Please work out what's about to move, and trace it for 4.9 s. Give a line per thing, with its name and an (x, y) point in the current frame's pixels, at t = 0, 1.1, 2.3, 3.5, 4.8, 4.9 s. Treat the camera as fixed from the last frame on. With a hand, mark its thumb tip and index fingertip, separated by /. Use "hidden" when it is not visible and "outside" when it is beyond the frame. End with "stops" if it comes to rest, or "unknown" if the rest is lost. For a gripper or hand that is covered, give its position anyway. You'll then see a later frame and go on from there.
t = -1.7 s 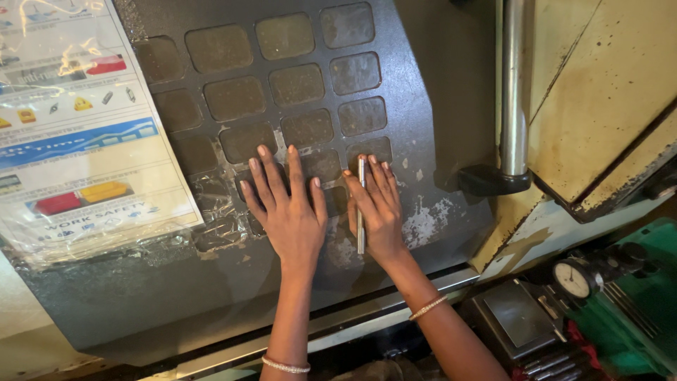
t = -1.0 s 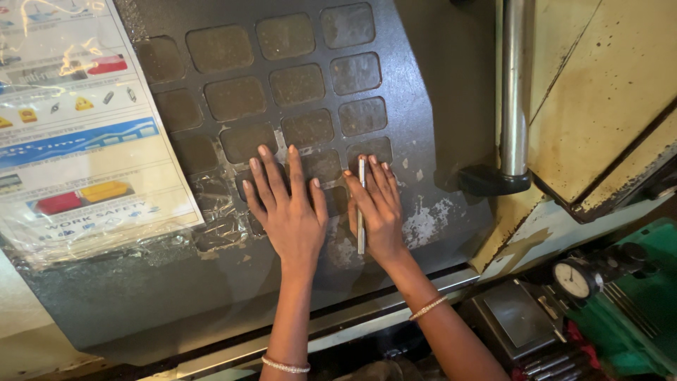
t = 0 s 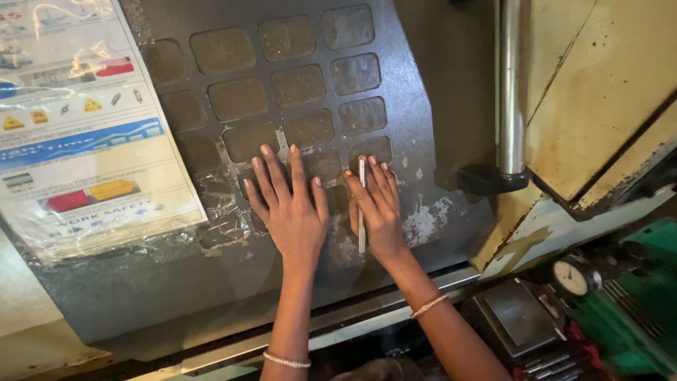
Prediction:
gray sliding machine door with window grid and handle: (309, 127) (309, 127) (307, 129) (119, 151) outside outside
shiny steel rod: (362, 204) (359, 210) (533, 268) (432, 280) hidden hidden
left hand: (313, 179)/(292, 149) (313, 183)/(291, 151) (541, 138)/(526, 140) (334, 158)/(326, 169) (180, 109)/(139, 108) (180, 106)/(139, 107)
right hand: (356, 195)/(350, 171) (356, 202)/(348, 179) (527, 244)/(530, 225) (425, 256)/(417, 239) (306, 152)/(298, 160) (300, 147)/(294, 158)

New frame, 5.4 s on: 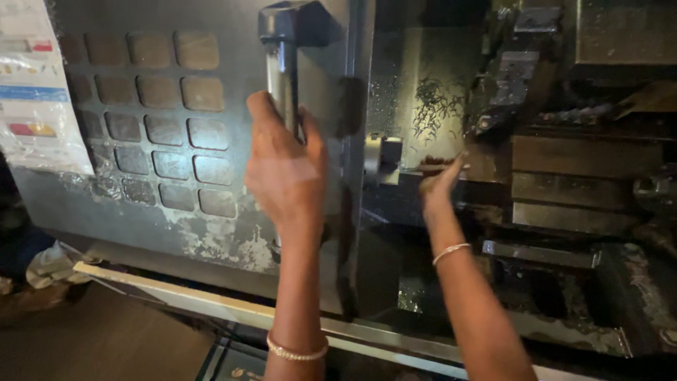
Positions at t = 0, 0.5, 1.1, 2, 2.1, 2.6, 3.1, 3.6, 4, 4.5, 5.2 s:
gray sliding machine door with window grid and handle: (165, 130) (163, 126) (172, 115) (161, 117) (159, 117) (162, 117) (167, 121) (166, 131) (165, 129) (183, 121) (319, 160)
shiny steel rod: hidden (410, 166) (400, 163) (395, 165) (395, 165) (396, 164) (399, 165) (408, 180) (408, 180) (408, 180) hidden
shiny steel rod: (440, 167) (417, 183) (433, 172) (436, 169) (435, 170) (436, 170) (436, 171) (409, 224) (426, 267) (465, 298) outside
left hand: (300, 109)/(272, 106) (303, 110)/(273, 103) (312, 105)/(280, 95) (307, 103)/(273, 96) (306, 103)/(272, 97) (304, 102)/(271, 96) (305, 105)/(275, 100) (307, 120)/(274, 105) (302, 189)/(298, 186) (310, 180)/(304, 184) (514, 229)/(495, 229)
right hand: (460, 155)/(441, 153) (441, 153)/(425, 155) (425, 165)/(433, 168) (421, 166)/(424, 169) (421, 166)/(424, 168) (422, 164)/(426, 167) (423, 165)/(427, 167) (402, 195)/(401, 195) (414, 234)/(412, 234) (455, 261)/(448, 258) (600, 346)/(584, 338)

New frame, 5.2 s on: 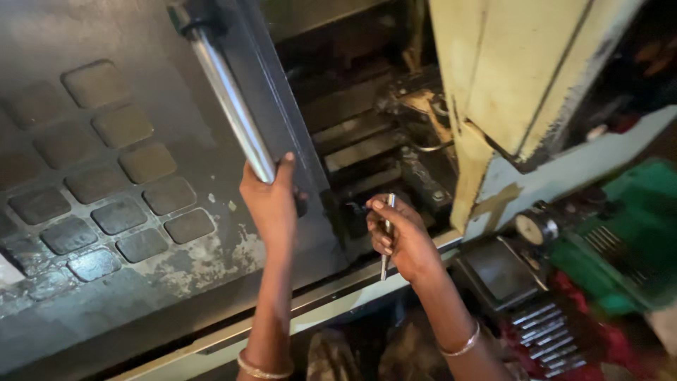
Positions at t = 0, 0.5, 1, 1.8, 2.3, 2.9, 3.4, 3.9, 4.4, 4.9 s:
gray sliding machine door with window grid and handle: (93, 182) (227, 141) (257, 139) (253, 132) (248, 131) (248, 132) (254, 139) (256, 132) stops
shiny steel rod: (387, 236) (502, 244) (594, 188) (591, 178) (588, 190) (583, 186) (615, 206) (521, 276) (529, 296) (519, 289)
left hand: (288, 155)/(279, 163) (428, 113)/(405, 116) (462, 101)/(438, 104) (457, 102)/(431, 104) (455, 104)/(424, 103) (455, 112)/(418, 104) (458, 120)/(425, 107) (469, 147)/(435, 139) (452, 164)/(431, 136) (451, 168)/(428, 139)
right hand: (381, 204)/(374, 205) (496, 212)/(488, 209) (596, 161)/(603, 141) (595, 174)/(591, 148) (574, 156)/(590, 146) (583, 175)/(585, 148) (607, 172)/(619, 158) (522, 284)/(521, 270) (515, 295)/(515, 281) (510, 298)/(513, 286)

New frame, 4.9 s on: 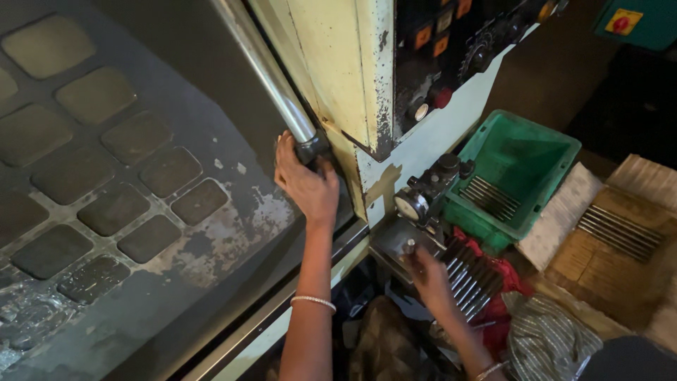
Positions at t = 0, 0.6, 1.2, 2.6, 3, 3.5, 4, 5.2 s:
shiny steel rod: (411, 251) (412, 240) (409, 233) (411, 234) (411, 232) (422, 229) (433, 227) (395, 269)
left hand: (320, 159)/(287, 137) (321, 161)/(289, 138) (320, 162)/(288, 139) (320, 163)/(288, 141) (320, 164)/(287, 141) (320, 164)/(288, 141) (321, 166)/(287, 141) (362, 269)/(383, 266)
right hand: (406, 261)/(407, 250) (407, 252)/(408, 244) (405, 242)/(407, 237) (406, 248)/(406, 240) (406, 242)/(407, 234) (409, 249)/(411, 238) (428, 234)/(436, 228) (392, 278)/(405, 276)

